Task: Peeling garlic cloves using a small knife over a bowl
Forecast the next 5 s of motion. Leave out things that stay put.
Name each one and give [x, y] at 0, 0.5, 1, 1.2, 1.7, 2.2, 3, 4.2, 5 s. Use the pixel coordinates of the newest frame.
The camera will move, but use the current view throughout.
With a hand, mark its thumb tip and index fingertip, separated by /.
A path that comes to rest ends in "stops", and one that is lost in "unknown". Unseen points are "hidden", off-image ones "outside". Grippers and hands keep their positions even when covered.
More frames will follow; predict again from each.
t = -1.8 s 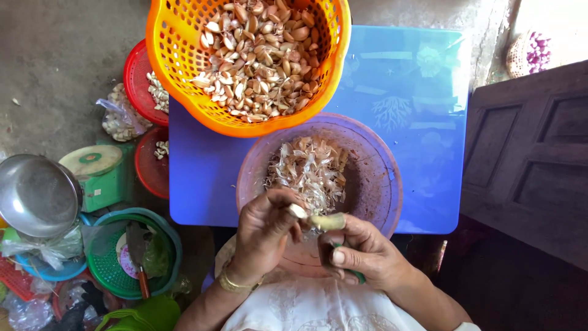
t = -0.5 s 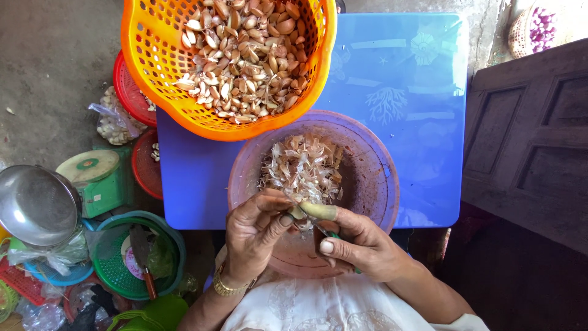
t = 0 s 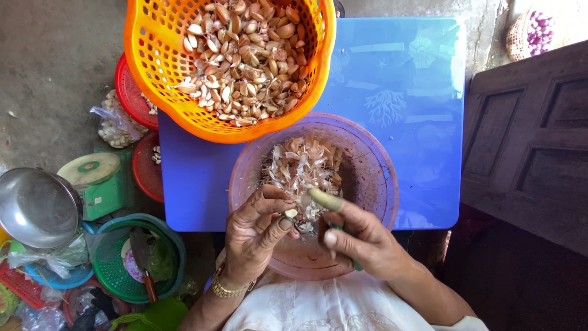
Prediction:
small green-handled knife: [333, 228] [318, 230] [327, 227] [328, 227] [322, 230] [343, 228] [365, 196] [341, 211] [323, 225]
garlic clove: [291, 213] [296, 213] [293, 211] [292, 211] [294, 211] [145, 217] [73, 114] hidden hidden
garlic clove: hidden hidden hidden hidden hidden hidden hidden [286, 119] [294, 210]
left hand: [289, 222]/[289, 207] [294, 220]/[288, 206] [290, 219]/[288, 202] [288, 219]/[287, 203] [287, 217]/[284, 203] [139, 221]/[143, 216] [72, 111]/[55, 94] [287, 127]/[290, 117] [303, 217]/[298, 208]
right hand: [325, 238]/[312, 190] [317, 245]/[300, 203] [321, 241]/[306, 199] [322, 240]/[309, 196] [319, 243]/[305, 201] [341, 224]/[333, 183] [337, 213]/[342, 211] [340, 222]/[332, 173] [325, 243]/[307, 196]

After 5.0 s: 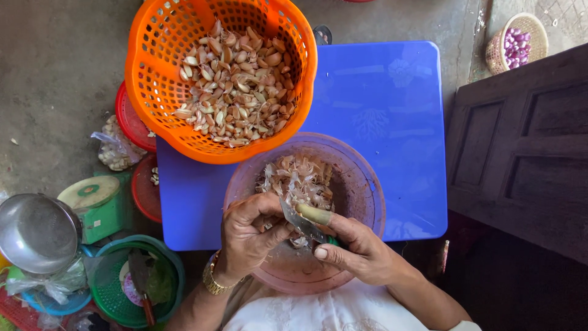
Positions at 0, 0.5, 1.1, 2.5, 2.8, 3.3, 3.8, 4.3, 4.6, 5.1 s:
small green-handled knife: [315, 234] [314, 233] [316, 236] [308, 239] [312, 232] [320, 242] [316, 236] [317, 233] [329, 232] [323, 235]
garlic clove: [288, 221] [289, 218] [301, 225] [287, 221] [289, 219] [283, 217] [286, 219] [288, 220] [279, 226] [118, 211]
left hand: [295, 226]/[291, 218] [297, 223]/[290, 215] [300, 234]/[290, 231] [287, 229]/[280, 216] [286, 227]/[281, 211] [276, 222]/[272, 212] [279, 222]/[279, 209] [285, 226]/[280, 210] [274, 231]/[270, 218] [119, 216]/[112, 209]
right hand: [317, 251]/[300, 207] [316, 251]/[298, 208] [320, 253]/[299, 219] [311, 256]/[292, 215] [312, 247]/[297, 210] [315, 253]/[297, 205] [315, 250]/[298, 210] [314, 249]/[298, 209] [320, 237]/[307, 193] [315, 236]/[312, 190]

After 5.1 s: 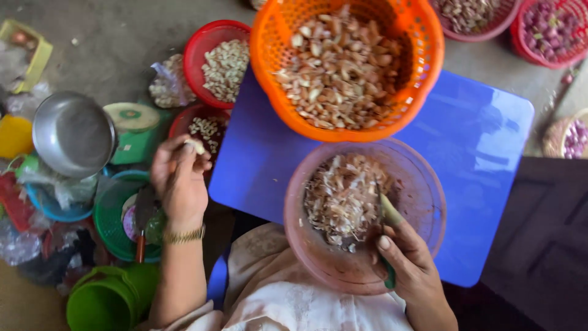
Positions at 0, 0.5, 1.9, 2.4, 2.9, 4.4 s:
small green-handled knife: [385, 241] [379, 221] [417, 235] [461, 239] [494, 230] [382, 239]
left hand: [194, 150]/[190, 141] [209, 131]/[209, 127] [336, 236]/[326, 249] [357, 215]/[355, 238] [391, 73]/[402, 66] [370, 232]/[363, 219]
right hand: [381, 239]/[384, 196] [376, 234]/[385, 190] [384, 241]/[429, 188] [449, 260]/[469, 199] [484, 254]/[494, 198] [386, 254]/[377, 205]

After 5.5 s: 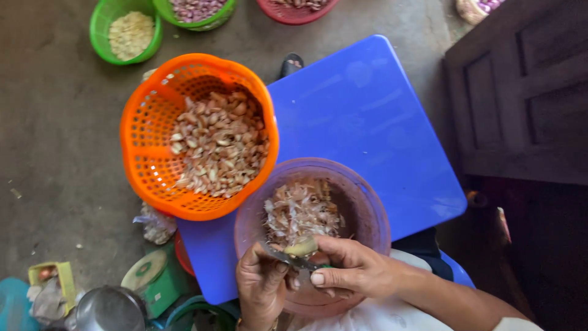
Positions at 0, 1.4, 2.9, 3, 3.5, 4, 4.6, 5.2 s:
small green-handled knife: [303, 264] [305, 268] [312, 266] [311, 262] [313, 253] [312, 255] [301, 268] [312, 260]
garlic clove: [286, 257] [282, 254] [276, 245] [277, 246] [277, 248] [281, 249] [273, 250] [277, 255]
left hand: [283, 263]/[279, 262] [277, 264]/[272, 250] [274, 256]/[267, 246] [276, 255]/[270, 245] [272, 255]/[270, 241] [275, 254]/[273, 237] [270, 257]/[265, 248] [274, 258]/[276, 248]
right hand: [314, 278]/[290, 262] [309, 281]/[285, 238] [311, 274]/[290, 234] [312, 273]/[291, 237] [312, 260]/[294, 224] [306, 260]/[290, 226] [298, 282]/[283, 236] [307, 270]/[289, 235]

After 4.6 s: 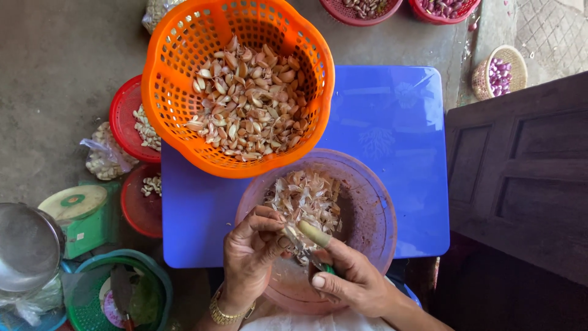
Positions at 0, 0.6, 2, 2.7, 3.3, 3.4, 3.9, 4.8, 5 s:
small green-handled knife: [317, 263] [324, 258] [330, 254] [323, 256] [332, 251] [330, 250] [334, 260] [328, 254] [334, 256]
garlic clove: hidden hidden hidden hidden [277, 68] [269, 81] [289, 216] [294, 243] [285, 237]
left hand: [286, 241]/[280, 230] [291, 244]/[291, 234] [90, 127]/[74, 112] [283, 71]/[280, 91] [280, 69]/[284, 63] [268, 82]/[278, 76] [290, 227]/[288, 205] [294, 254]/[288, 237] [288, 248]/[278, 233]
right hand: [314, 277]/[302, 224] [318, 266]/[304, 225] [306, 270]/[305, 266] [316, 273]/[309, 218] [327, 259]/[323, 205] [327, 260]/[319, 211] [331, 267]/[319, 211] [328, 257]/[312, 219] [327, 258]/[316, 214]

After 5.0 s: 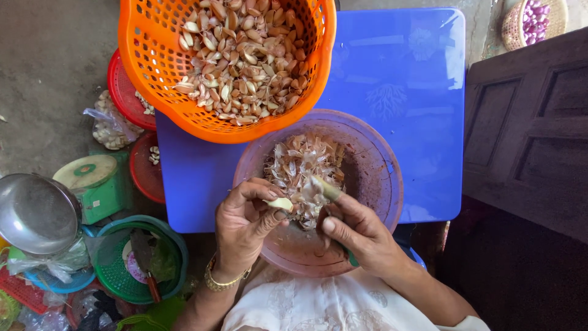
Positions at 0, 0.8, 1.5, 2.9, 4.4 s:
small green-handled knife: [333, 223] [314, 222] [334, 235] [312, 227] [317, 225]
garlic clove: [280, 204] [295, 211] [282, 205] [293, 208] [301, 211]
left hand: [283, 215]/[273, 200] [298, 219]/[286, 216] [276, 206]/[275, 193] [292, 219]/[274, 206] [302, 227]/[290, 208]
right hand: [325, 225]/[315, 179] [313, 238]/[299, 198] [325, 228]/[313, 177] [318, 245]/[298, 200] [326, 243]/[305, 206]

